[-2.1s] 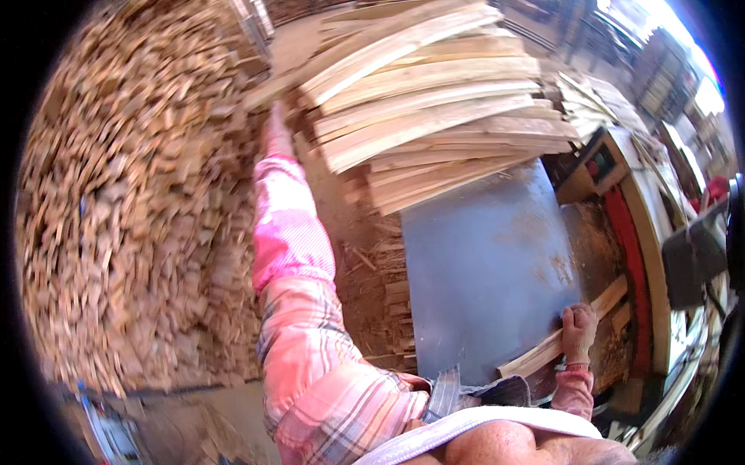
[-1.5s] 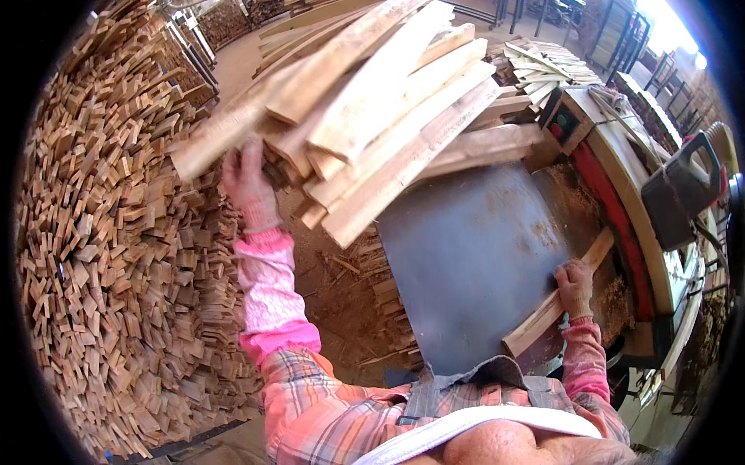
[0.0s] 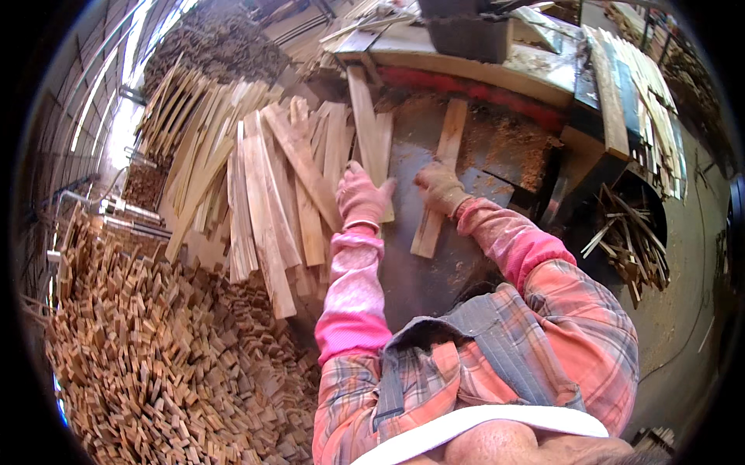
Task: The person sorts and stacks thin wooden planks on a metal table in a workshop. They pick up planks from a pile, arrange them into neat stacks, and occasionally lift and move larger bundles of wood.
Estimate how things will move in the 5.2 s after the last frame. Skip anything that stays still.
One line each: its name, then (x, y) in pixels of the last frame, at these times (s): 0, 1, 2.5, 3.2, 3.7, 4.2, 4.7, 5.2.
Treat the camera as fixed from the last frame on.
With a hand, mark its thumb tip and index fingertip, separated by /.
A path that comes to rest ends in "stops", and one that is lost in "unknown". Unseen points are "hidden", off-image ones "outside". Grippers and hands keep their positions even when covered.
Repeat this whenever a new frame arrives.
thin brown plank: (440, 177) (432, 147) (432, 147) (432, 147) (432, 147) hidden hidden hidden
thin yellowish plank: (382, 157) (409, 193) (452, 141) (452, 141) (452, 141) (452, 141) (452, 141) hidden
thin pale plank: (364, 128) (379, 180) (375, 175) (378, 182) (422, 172) (440, 156) (416, 130) (416, 130)
thin tan plank: (300, 163) (300, 163) (300, 163) (300, 163) (300, 163) (312, 172) (392, 204) (418, 186)
thin brown plank: hidden (351, 170) (351, 170) (351, 170) (351, 170) (351, 170) (351, 170) (350, 187)
left hand: (383, 183)/(351, 168) (390, 259)/(395, 254) (386, 253)/(369, 236) (394, 281)/(365, 264) (369, 238)/(331, 226) (336, 237)/(337, 222) (401, 296)/(413, 280) (366, 273)/(337, 255)
right hand: (422, 186)/(419, 183) (429, 208)/(422, 205) (413, 212)/(420, 205) (395, 240)/(388, 232) (416, 184)/(423, 179) (434, 151)/(440, 147) (405, 224)/(397, 213) (413, 197)/(420, 193)

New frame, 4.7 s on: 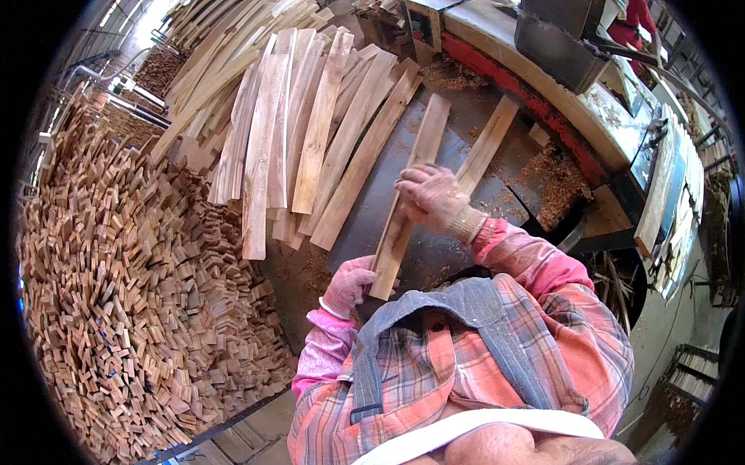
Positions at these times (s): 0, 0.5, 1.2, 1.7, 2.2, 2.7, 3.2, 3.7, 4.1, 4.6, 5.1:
thin tan plank: (410, 195) (442, 178) (476, 163) (513, 138) (513, 138) (513, 138) hidden hidden hidden hidden hidden
thin brown plank: (367, 157) (367, 149) (399, 174) (433, 182) (460, 158) (466, 142) (483, 166) (478, 153) (478, 153) (478, 153) hidden
thin golden plank: (322, 122) (322, 122) (322, 122) (314, 102) (329, 123) (329, 123) (330, 104) (403, 161) (411, 192) (466, 189) (494, 153)
thin tan plank: hidden hidden hidden hidden hidden hidden hidden hidden hidden (349, 148) (436, 169)
left hand: (377, 277)/(394, 264) (348, 236)/(325, 208) (388, 251)/(367, 223) (336, 176)/(300, 153) (426, 239)/(414, 203) (435, 229)/(435, 207) (344, 177)/(309, 145) (392, 223)/(382, 199) (389, 217)/(409, 218) (354, 201)/(330, 174) (397, 219)/(374, 181)
right hand: (408, 205)/(405, 190) (426, 178)/(434, 175) (474, 137)/(477, 133) (434, 177)/(438, 171) (425, 174)/(438, 174) (444, 160)/(454, 161) (484, 134)/(491, 136) (431, 168)/(434, 164) (415, 170)/(418, 164) (469, 164)/(473, 160) (433, 177)/(430, 162)

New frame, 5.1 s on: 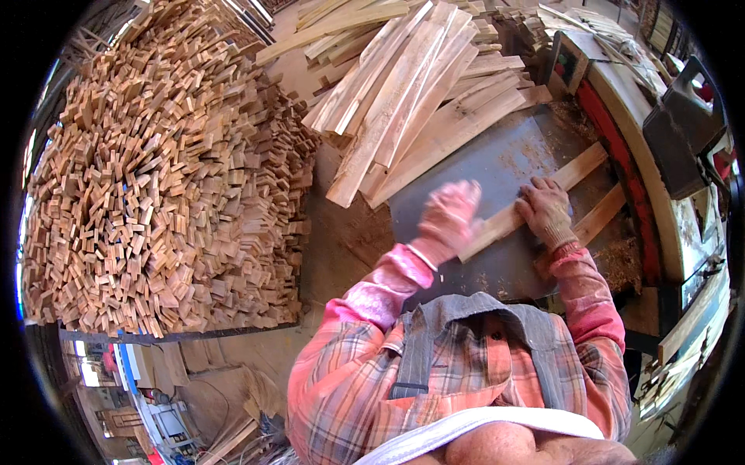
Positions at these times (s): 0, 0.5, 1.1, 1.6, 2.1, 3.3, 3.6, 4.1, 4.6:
bundle of wooden planks: (402, 91) (402, 91) (402, 91) (402, 91) (402, 91) (402, 91) (402, 91) (415, 69) (453, 99)
thin tan plank: (536, 200) (575, 229) (619, 235) (619, 235) (619, 235) hidden hidden hidden hidden
pale pinkish plank: (388, 107) (438, 115) (545, 219) (574, 234) (605, 226) hidden hidden hidden hidden
thin pale plank: hidden (423, 70) (423, 70) (463, 121) (540, 220) (621, 243) (621, 243) (621, 243) hidden
thin yellowish plank: (329, 27) (329, 27) (329, 27) (329, 27) (329, 27) (434, 20) (494, 168) (545, 197) (581, 225)
left hand: (478, 226)/(475, 183) (396, 203)/(370, 168) (422, 149)/(394, 112) (436, 190)/(416, 155) (410, 122)/(398, 101) (427, 45)/(413, 37) (513, 161)/(493, 145) (376, 54)/(341, 49) (431, 99)/(400, 83)
right hand: (524, 204)/(527, 189) (576, 205)/(581, 195) (542, 208)/(548, 207) (569, 204)/(574, 192) (543, 208)/(547, 204) (501, 182)/(499, 167) (467, 225)/(465, 210) (515, 208)/(520, 207) (585, 217)/(585, 209)

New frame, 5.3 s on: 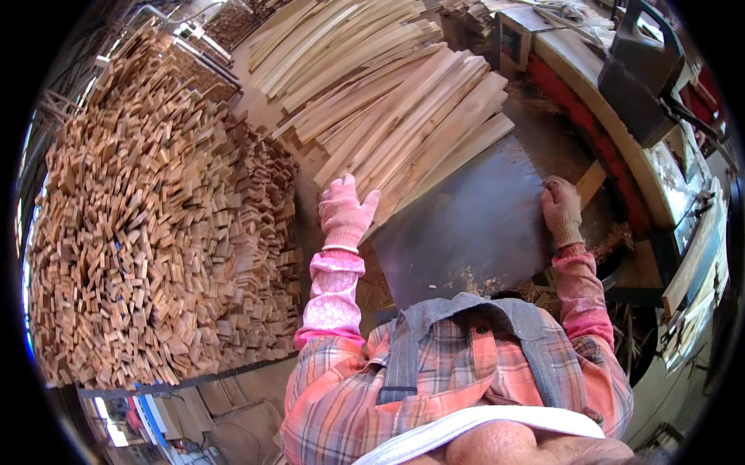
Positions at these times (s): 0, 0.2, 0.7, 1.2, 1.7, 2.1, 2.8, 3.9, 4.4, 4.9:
bundle of wooden planks: (413, 128) (397, 138) stops
thin tan plank: (442, 142) (442, 142) (440, 141) (519, 211) (555, 216) (565, 237) (565, 237) hidden hidden hidden
thin knotty plank: hidden hidden hidden (442, 143) (442, 143) (520, 222) (554, 211) (592, 212) (592, 212) hidden
thin yellowish plank: hidden hidden hidden (450, 188) (450, 188) (450, 188) (463, 234) (549, 221) (549, 241) (549, 241)
thin pale plank: hidden hidden hidden hidden hidden (451, 185) (451, 185) (455, 207) (462, 218) (544, 224)
thin brown plank: hidden hidden hidden hidden hidden (417, 176) (417, 176) (417, 176) (417, 176) (424, 161)
left hand: (374, 196)/(347, 177) (379, 198)/(353, 180) (401, 216)/(373, 194) (407, 210)/(370, 176) (409, 205)/(400, 206) (471, 262)/(463, 256) (450, 264)/(440, 233) (428, 233)/(447, 240) (457, 254)/(459, 260) (390, 193)/(369, 172)
right hand: (547, 191)/(547, 182) (533, 193)/(532, 185) (501, 201)/(497, 189) (512, 200)/(515, 195) (552, 190)/(555, 180) (495, 220)/(497, 204) (527, 196)/(531, 187) (523, 187)/(527, 173) (466, 201)/(470, 194) (555, 188)/(559, 185)

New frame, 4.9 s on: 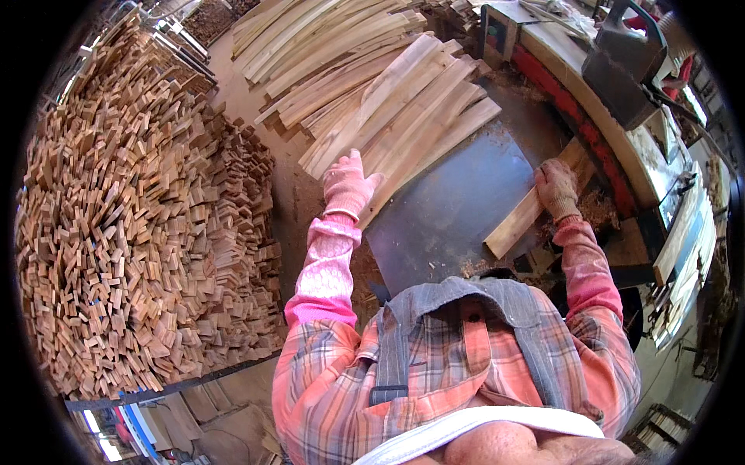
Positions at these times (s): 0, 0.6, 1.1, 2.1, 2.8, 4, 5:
thin pale plank: (536, 200) (559, 180) (559, 180) hidden hidden hidden hidden
thin brown plank: (413, 142) (475, 186) (538, 199) (573, 190) hidden hidden hidden
thin tan plank: hidden (414, 160) (434, 153) (551, 185) (551, 185) hidden hidden
thin pale plank: (442, 145) (442, 145) (457, 155) (487, 177) (548, 186) (583, 180) hidden
thin pale plank: (370, 99) (370, 99) (370, 99) (370, 99) (452, 129) (569, 168) (569, 168)
thin tan plank: hidden hidden hidden hidden (406, 118) (490, 172) (570, 165)
thin knotty plank: hidden hidden hidden hidden hidden (387, 115) (505, 191)
left hand: (378, 176)/(355, 155) (447, 215)/(433, 209) (401, 218)/(384, 182) (452, 204)/(444, 179) (414, 196)/(402, 173) (434, 186)/(425, 155) (334, 154)/(314, 134)
right hand: (540, 171)/(544, 168) (471, 180)/(472, 164) (541, 169)/(543, 159) (481, 179)/(480, 163) (528, 164)/(531, 147) (475, 175)/(475, 164) (507, 177)/(510, 174)

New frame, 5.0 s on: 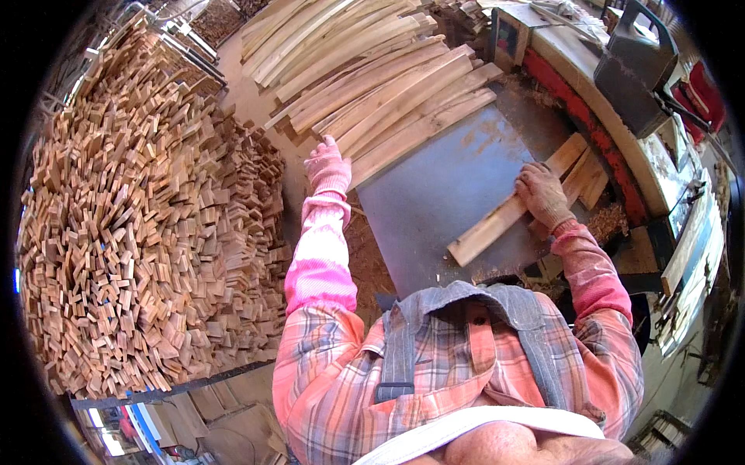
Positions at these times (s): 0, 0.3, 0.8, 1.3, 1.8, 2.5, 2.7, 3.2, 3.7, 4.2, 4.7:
thin knotty plank: (518, 200) (536, 205) (543, 201) (543, 201) hidden hidden hidden hidden hidden hidden hidden
thin golden plank: (398, 102) (428, 137) (511, 192) (585, 180) (585, 180) (585, 180) (585, 180) hidden hidden hidden hidden
thin pinkish plank: hidden (409, 142) (419, 132) (496, 171) (541, 195) (537, 132) (537, 132) (537, 132) (537, 132) hidden hidden
thin reddish plank: hidden hidden (419, 110) (419, 110) (449, 123) (528, 190) (535, 188) (535, 188) (535, 188) (535, 188) hidden
thin golden plank: hidden hidden hidden hidden (410, 98) (401, 85) (433, 100) (506, 177) (527, 189) stops
thin knotty plank: hidden hidden hidden hidden hidden hidden (392, 115) (402, 104) (484, 171) (535, 196) (551, 201)
thin pale plank: hidden hidden hidden hidden hidden hidden hidden hidden (398, 107) (404, 107) (446, 137)
left hand: (346, 160)/(326, 139) (391, 186)/(383, 185) (361, 173)/(334, 166) (439, 209)/(418, 192) (415, 198)/(394, 187) (357, 129)/(338, 109) (410, 164)/(391, 142) (384, 137)/(366, 117) (398, 175)/(392, 161) (335, 158)/(324, 144) (405, 208)/(386, 192)
right hand: (520, 184)/(522, 182) (539, 177)/(543, 170) (512, 178)/(514, 173) (479, 169)/(481, 158) (544, 171)/(548, 167) (519, 175)/(522, 167) (507, 158)/(509, 141) (500, 166)/(500, 156) (469, 159)/(470, 148) (537, 169)/(540, 167) (564, 148)/(568, 147)

